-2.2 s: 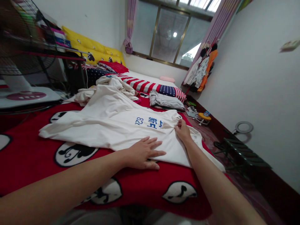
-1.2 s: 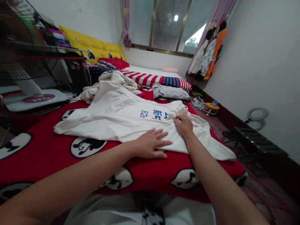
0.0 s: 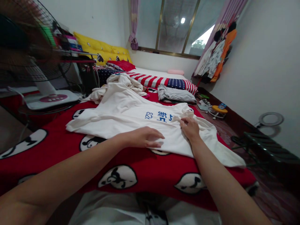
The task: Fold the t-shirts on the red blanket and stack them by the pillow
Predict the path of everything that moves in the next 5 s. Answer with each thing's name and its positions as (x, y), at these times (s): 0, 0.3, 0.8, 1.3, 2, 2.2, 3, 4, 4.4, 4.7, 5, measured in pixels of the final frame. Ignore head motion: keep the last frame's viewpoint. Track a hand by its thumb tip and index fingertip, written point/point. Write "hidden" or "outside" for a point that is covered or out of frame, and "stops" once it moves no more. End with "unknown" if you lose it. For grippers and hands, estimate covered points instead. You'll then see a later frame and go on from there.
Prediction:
white t-shirt with blue Chinese characters: (144, 120) (146, 120) (146, 119) (146, 119) (147, 119) (147, 119) (148, 119) (149, 123) (151, 125) (151, 125) (153, 123)
left hand: (161, 146)/(166, 139) (109, 107)/(108, 105) (99, 108)/(98, 106) (102, 106)/(102, 107) (82, 124)/(78, 120) (72, 126)/(70, 123) (123, 126)/(123, 116) (174, 106)/(171, 105) (181, 107)/(178, 106) (182, 100)/(178, 96) (187, 95)/(184, 94)
right hand: (181, 121)/(180, 120) (173, 120)/(171, 119) (165, 127)/(164, 127) (165, 127)/(164, 128) (165, 126)/(165, 127) (165, 126)/(165, 127) (168, 124)/(167, 124) (181, 115)/(183, 115) (183, 115)/(186, 115) stops

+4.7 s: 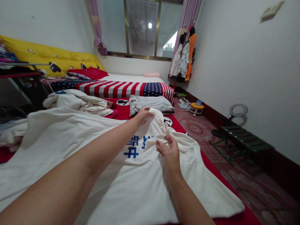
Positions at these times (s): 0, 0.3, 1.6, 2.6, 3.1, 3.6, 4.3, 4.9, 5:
white t-shirt with blue Chinese characters: (117, 162) (119, 161) (108, 163) (113, 178) (111, 180) (113, 177) (112, 181) stops
left hand: (156, 115)/(152, 109) (159, 109)/(157, 106) (65, 121)/(69, 119) outside/(1, 178) outside (31, 156)/(41, 151) (44, 146)/(49, 140) (98, 168)/(105, 169) (92, 164)/(101, 163)
right hand: (159, 139)/(167, 135) (159, 140)/(164, 136) (160, 147)/(177, 133) (181, 153)/(184, 141) (164, 171)/(160, 167) (178, 154)/(180, 142) (187, 153)/(189, 148) (191, 161)/(187, 149) (194, 159)/(190, 146)

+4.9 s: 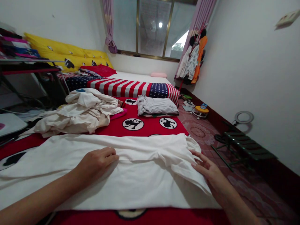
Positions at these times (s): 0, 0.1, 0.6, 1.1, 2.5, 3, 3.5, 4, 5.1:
white t-shirt with blue Chinese characters: (127, 170) (127, 169) (131, 173) (128, 164) (126, 164) (127, 177) (129, 180) (130, 179) (130, 170)
left hand: (113, 157)/(117, 159) (110, 153)/(116, 154) (130, 159)/(132, 164) (171, 170)/(176, 169) (166, 176)/(180, 172) (161, 146)/(166, 141) (163, 161)/(162, 144) (158, 173)/(162, 145) (80, 170)/(88, 159)
right hand: (192, 159)/(189, 150) (195, 158)/(193, 147) (193, 164)/(190, 162) (192, 141)/(189, 139) (187, 134)/(186, 135) (189, 146)/(192, 139) (188, 143)/(186, 132) (177, 150)/(177, 139) (160, 187)/(156, 183)

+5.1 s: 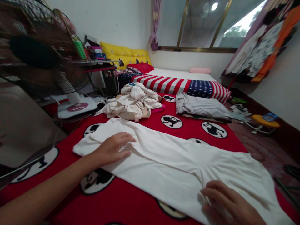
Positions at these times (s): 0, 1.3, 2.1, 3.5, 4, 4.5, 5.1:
white t-shirt with blue Chinese characters: (171, 167) (165, 162) (198, 183) (194, 179) (190, 174) (191, 176) (188, 175)
right hand: (204, 201)/(199, 193) (195, 173)/(191, 175) (219, 173)/(219, 160) (216, 163)/(208, 156) (229, 149)/(228, 150) (221, 161)/(225, 166) (215, 172)/(214, 160)

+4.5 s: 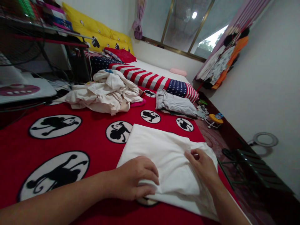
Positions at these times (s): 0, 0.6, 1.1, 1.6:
white t-shirt with blue Chinese characters: (164, 166) (160, 165) (180, 169) (181, 171)
left hand: (154, 191)/(160, 185) (142, 142)/(144, 144) (143, 144)/(146, 147) (144, 151)/(150, 151)
right hand: (188, 150)/(190, 154) (183, 159)/(183, 150) (222, 167)/(224, 161) (227, 174)/(232, 165)

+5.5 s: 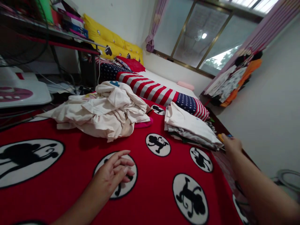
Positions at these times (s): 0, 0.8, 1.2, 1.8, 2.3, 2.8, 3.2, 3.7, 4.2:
white t-shirt with teal print: (121, 96) (121, 96) (121, 96) (121, 96) (123, 99) (149, 156) (154, 174) (143, 163) (131, 145)
left hand: (131, 169)/(129, 154) (134, 187)/(139, 181) (132, 186)/(138, 188) (111, 133)/(117, 120) (126, 105)/(125, 97) outside outside/(160, 205) (117, 182)/(123, 171) (125, 188)/(116, 142)
right hand: (220, 138)/(224, 138) (185, 202)/(183, 190) (183, 207)/(176, 196) (179, 203)/(171, 194) (175, 201)/(167, 196) (213, 211)/(192, 190) outside/(182, 199) outside/(176, 198) outside/(167, 203)

